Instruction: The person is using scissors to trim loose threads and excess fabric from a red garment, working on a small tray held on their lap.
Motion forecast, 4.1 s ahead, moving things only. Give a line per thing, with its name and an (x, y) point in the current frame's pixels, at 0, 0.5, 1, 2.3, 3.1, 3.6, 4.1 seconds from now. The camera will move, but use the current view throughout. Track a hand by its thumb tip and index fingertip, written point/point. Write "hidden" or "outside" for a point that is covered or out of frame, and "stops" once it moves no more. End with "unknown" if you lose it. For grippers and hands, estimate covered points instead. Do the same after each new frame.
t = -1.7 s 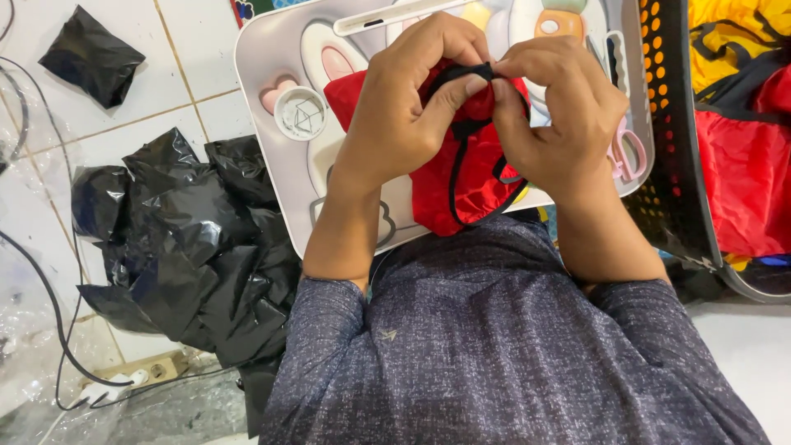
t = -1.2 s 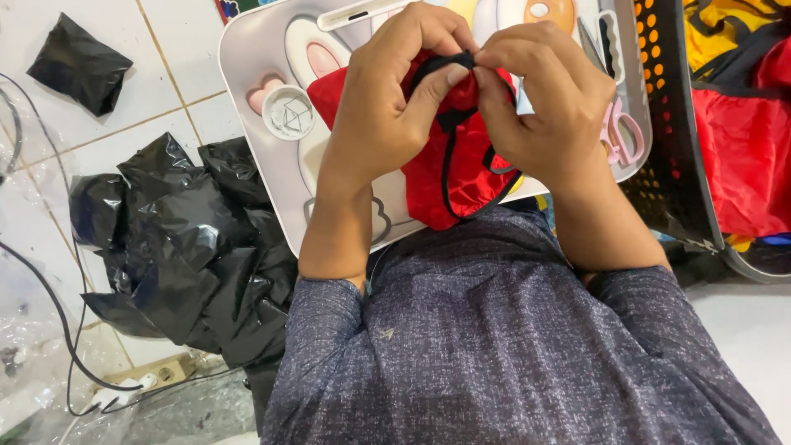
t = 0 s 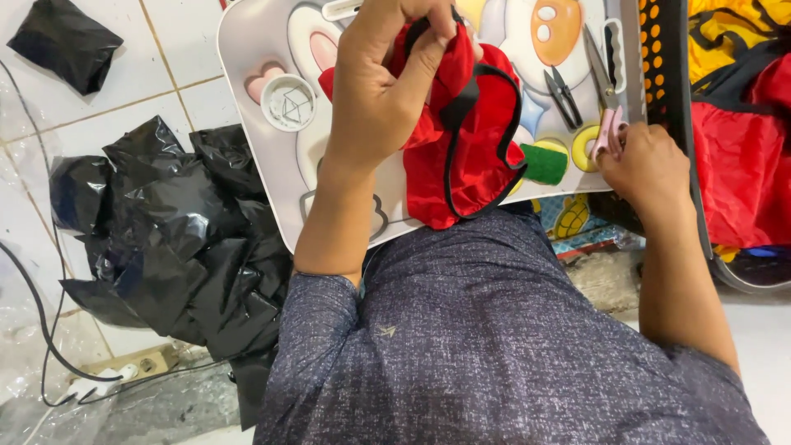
red garment with black trim: (457, 130) (445, 128) (441, 125) (440, 134) stops
pink-handled scissors: (607, 104) (630, 95) (582, 96) (519, 105) (541, 103) (523, 105) (538, 105)
left hand: (451, 34)/(450, 34) (442, 39)/(445, 16) (448, 35)/outside (446, 52)/(426, 27) (449, 55)/(428, 20) (452, 62)/(434, 23) (453, 61)/(430, 22)
right hand: (604, 154)/(627, 154) (629, 157)/(642, 146) (555, 175)/(569, 137) (506, 175)/(540, 136) (510, 180)/(547, 136) (506, 172)/(546, 138) (517, 160)/(557, 137)

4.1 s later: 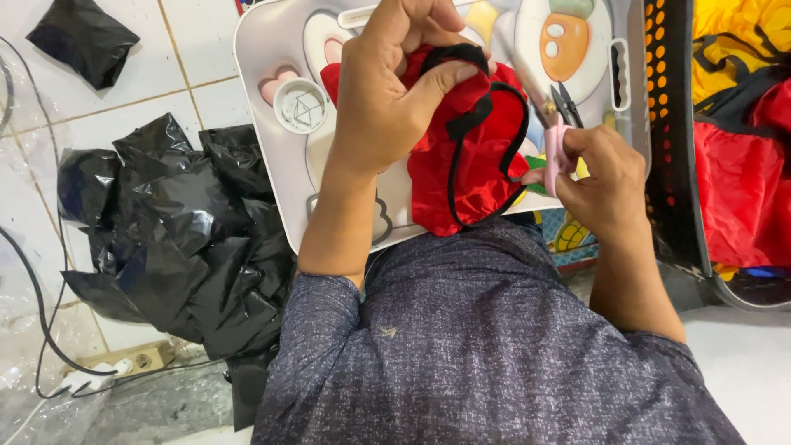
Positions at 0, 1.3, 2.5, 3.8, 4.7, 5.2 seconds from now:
red garment with black trim: (460, 141) (460, 139) (463, 140) (478, 143) (477, 148) (484, 120)
pink-handled scissors: (550, 116) (612, 99) (604, 102) hidden (640, 155) (640, 155)
left hand: (474, 68)/(456, 29) (469, 66)/(469, 32) (466, 73)/(466, 50) (494, 99)/(493, 84) (486, 71)/(490, 74) (442, 71)/(457, 45)
right hand: (525, 170)/(566, 149) (619, 154)/(634, 130) (615, 147)/(629, 146) (532, 111)/(572, 85) (529, 102)/(523, 73) (567, 72)/(585, 99)

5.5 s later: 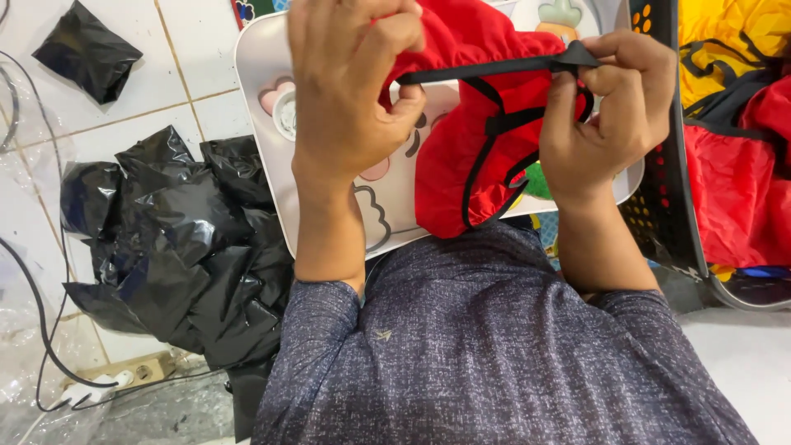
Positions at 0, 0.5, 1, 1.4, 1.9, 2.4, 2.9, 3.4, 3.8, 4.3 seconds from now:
red garment with black trim: (476, 117) (489, 107) (477, 103) (478, 109) (470, 147) (471, 156) (471, 161) (469, 149) (457, 154) (457, 150)
pink-handled scissors: (618, 148) (618, 148) (618, 148) (618, 148) (618, 148) (618, 148) (618, 148) (618, 148) (587, 113) (601, 108)
left hand: (418, 72)/(417, 44) (350, 56)/outside (260, 62)/(227, 20) (353, 66)/(341, 8) (482, 141)/(479, 42) (481, 90)/(483, 79) (506, 122)/(487, 105) (480, 87)/(465, 71) (464, 85)/(455, 71) (455, 72)/(460, 62)
right hand: (562, 69)/(582, 88) (574, 61)/(601, 86) (555, 73)/(575, 76) (544, 72)/(569, 67) (508, 95)/(538, 98) (515, 113)/(517, 99) (516, 107)/(518, 101) (607, 90)/(610, 84) (597, 168)/(615, 170) (607, 157)/(623, 147)

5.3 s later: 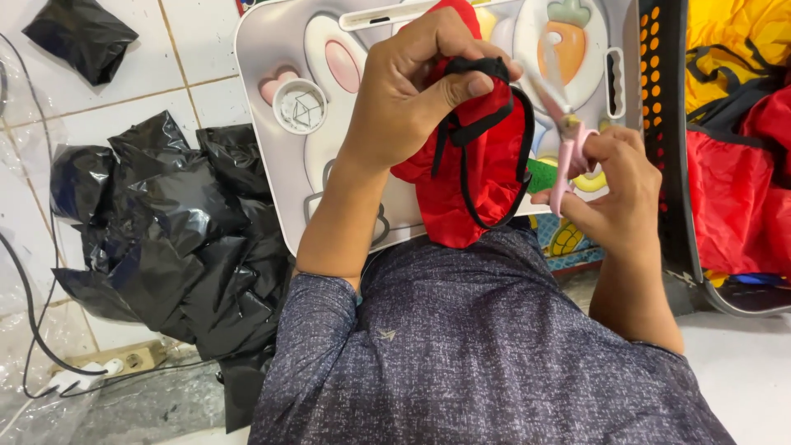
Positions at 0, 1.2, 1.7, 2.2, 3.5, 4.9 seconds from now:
red garment with black trim: (470, 142) (471, 147) (468, 150) (467, 151) (486, 149) (489, 83)
pink-handled scissors: (569, 124) (551, 131) (556, 132) (559, 131) (618, 126) (619, 158)
left hand: (494, 90)/(473, 71) (492, 92)/(490, 82) (490, 96)/(484, 89) (488, 98)/(487, 87) (501, 97)/(511, 86) (305, 17)/(318, 21)
right hand: (529, 197)/(578, 161) (531, 196)/(565, 163) (554, 188)/(576, 162) (544, 182)/(577, 158) (615, 174)/(636, 167) (610, 23)/(630, 57)

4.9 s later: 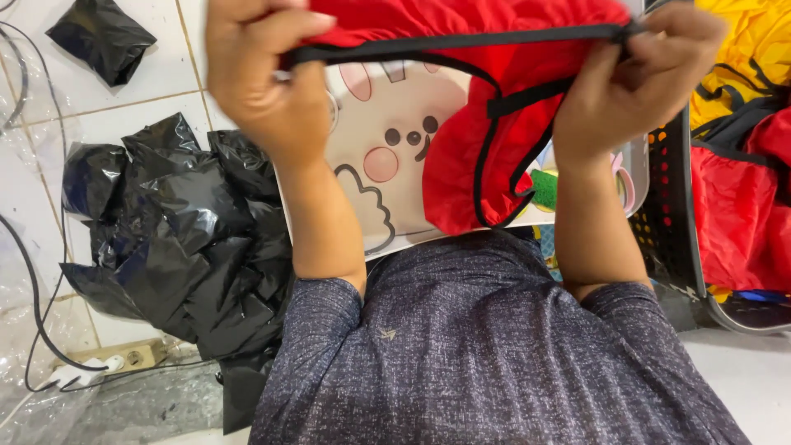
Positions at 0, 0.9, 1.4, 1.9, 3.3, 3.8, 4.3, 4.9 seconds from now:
red garment with black trim: (494, 87) (453, 84) (475, 85) (484, 92) (455, 86) (416, 86) (449, 99) (467, 104)
left hand: (319, 22)/(332, 25) (288, 11)/outside (395, 101)/outside (526, 97)/(513, 95) (354, 22)/outside (283, 51)/(278, 10) (456, 62)/(460, 38) (421, 46)/(450, 46)
right hand: (613, 31)/(631, 63) (540, 53)/(555, 39) (561, 41)/(588, 32) (540, 54)/(576, 38) (517, 61)/(531, 61) (482, 73)/(493, 55) (520, 68)/(537, 48) (504, 83)/(567, 77)

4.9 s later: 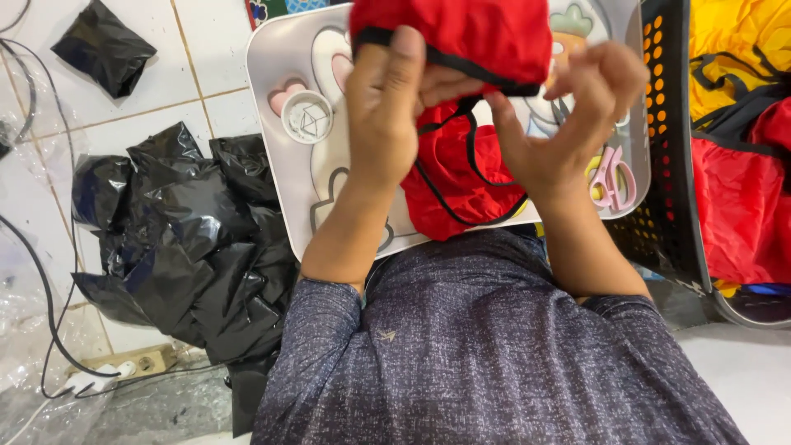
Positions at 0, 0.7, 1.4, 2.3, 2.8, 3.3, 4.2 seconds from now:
red garment with black trim: (455, 105) (463, 110) (473, 83) (432, 91) (466, 113) (461, 126) (454, 125)
left hand: (406, 49)/(437, 49) (452, 64)/(440, 115) (396, 24)/(386, 13) (399, 75)/(402, 57) (463, 90)/(468, 14) (452, 89)/(473, 88) (465, 63)/(465, 48)
right hand: (495, 83)/(556, 75) (502, 89)/(530, 87) (712, 55)/(750, 62) (714, 46)/(724, 43) (633, 51)/(648, 54) (620, 43)/(623, 38) (563, 120)/(579, 113)

